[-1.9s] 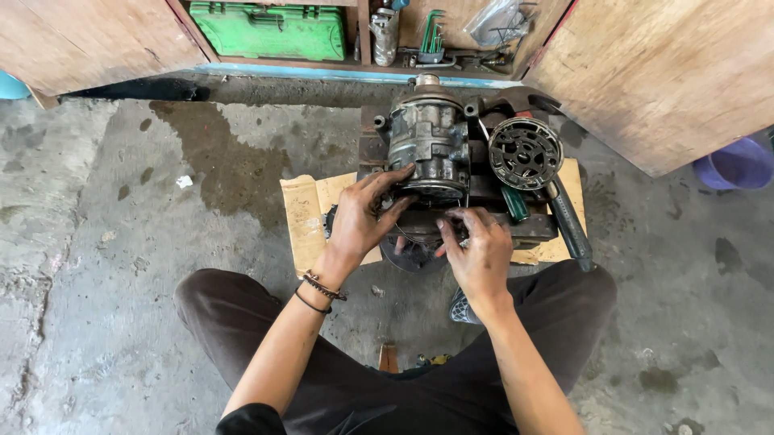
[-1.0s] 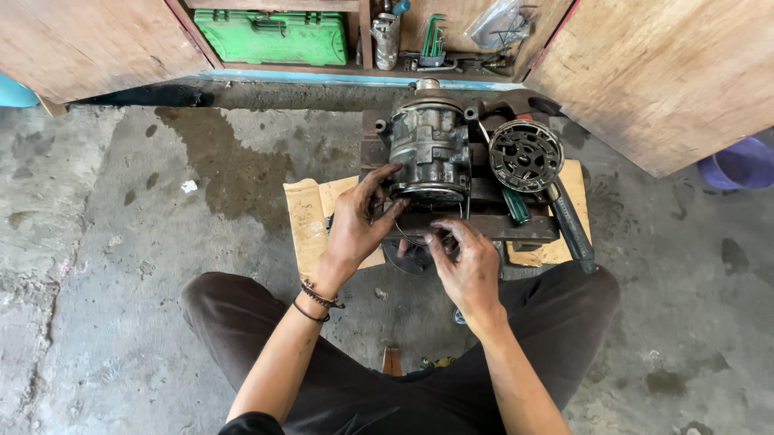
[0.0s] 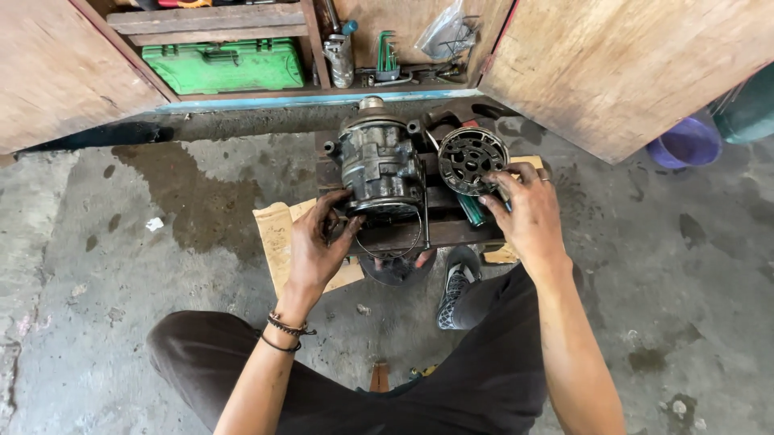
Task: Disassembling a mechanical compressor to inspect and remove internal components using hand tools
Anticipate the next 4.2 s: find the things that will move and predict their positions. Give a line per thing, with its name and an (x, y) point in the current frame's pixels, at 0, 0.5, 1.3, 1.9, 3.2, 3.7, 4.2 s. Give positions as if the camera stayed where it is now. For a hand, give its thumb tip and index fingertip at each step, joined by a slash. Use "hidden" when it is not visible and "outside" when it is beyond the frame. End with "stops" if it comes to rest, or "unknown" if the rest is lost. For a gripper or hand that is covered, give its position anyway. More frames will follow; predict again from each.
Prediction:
round perforated black gasket plate: (473, 161) (471, 158) (388, 220) (386, 217) (442, 271) (426, 262) (410, 245)
left hand: (362, 221)/(351, 196) (361, 219)/(348, 196) (357, 221)/(348, 198) (349, 223)/(349, 201) stops
right hand: (483, 200)/(485, 181) (501, 169)/(498, 167) (425, 225)/(428, 219) (417, 220)/(423, 215) (472, 274)/(481, 248) (447, 281)/(453, 267) (437, 238)/(441, 229)

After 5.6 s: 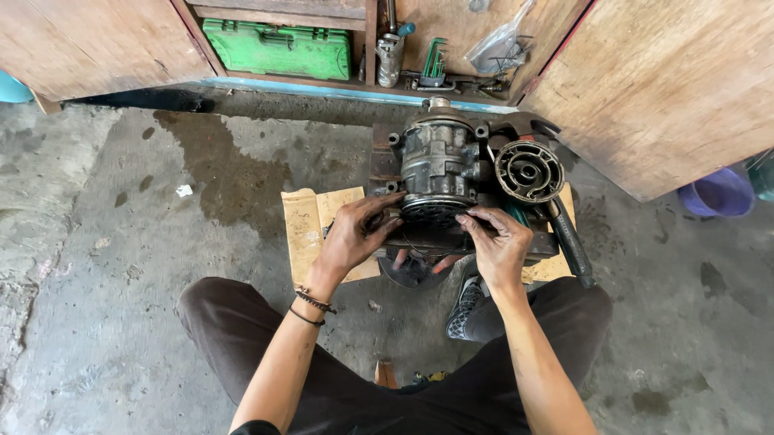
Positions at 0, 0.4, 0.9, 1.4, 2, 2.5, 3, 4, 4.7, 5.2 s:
round perforated black gasket plate: (433, 215) (430, 214) (432, 214) (432, 211) (431, 213) (433, 221) (435, 223) (437, 217) (429, 259) (432, 221)
left hand: (396, 224)/(402, 199) (395, 219)/(401, 195) (398, 217)/(402, 194) (398, 213)/(401, 192) (401, 216)/(399, 198) (400, 221)/(397, 208) (403, 226)/(403, 217) (403, 214)/(406, 213) (400, 269)/(407, 259) (399, 221)/(403, 212)
right hand: (460, 216)/(468, 215) (460, 214)/(467, 215) (458, 216)/(467, 216) (457, 216)/(468, 215) (456, 214)/(467, 215) (456, 233)/(465, 232) (461, 231)/(469, 228) (476, 223)/(471, 220) (459, 262)/(458, 262) (462, 222)/(466, 220)

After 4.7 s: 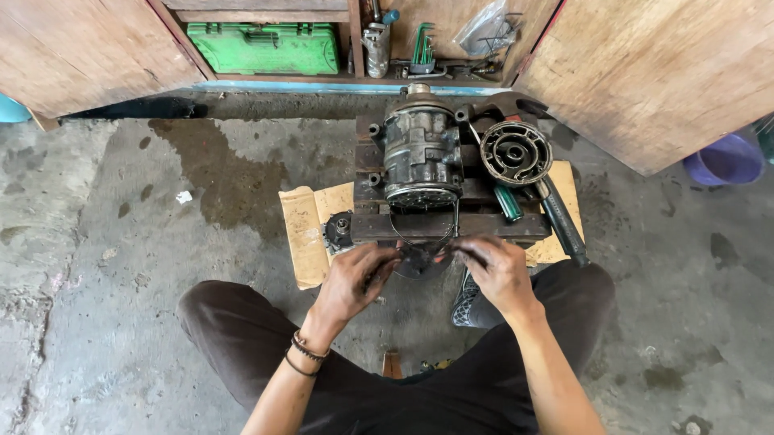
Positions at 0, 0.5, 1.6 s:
round perforated black gasket plate: (423, 251) (424, 212) (421, 203)
left hand: (394, 263)/(400, 252) (390, 215)/(393, 205) (388, 210)/(387, 199)
right hand: (455, 253)/(453, 252) (455, 212)/(459, 210) (452, 208)/(459, 200)

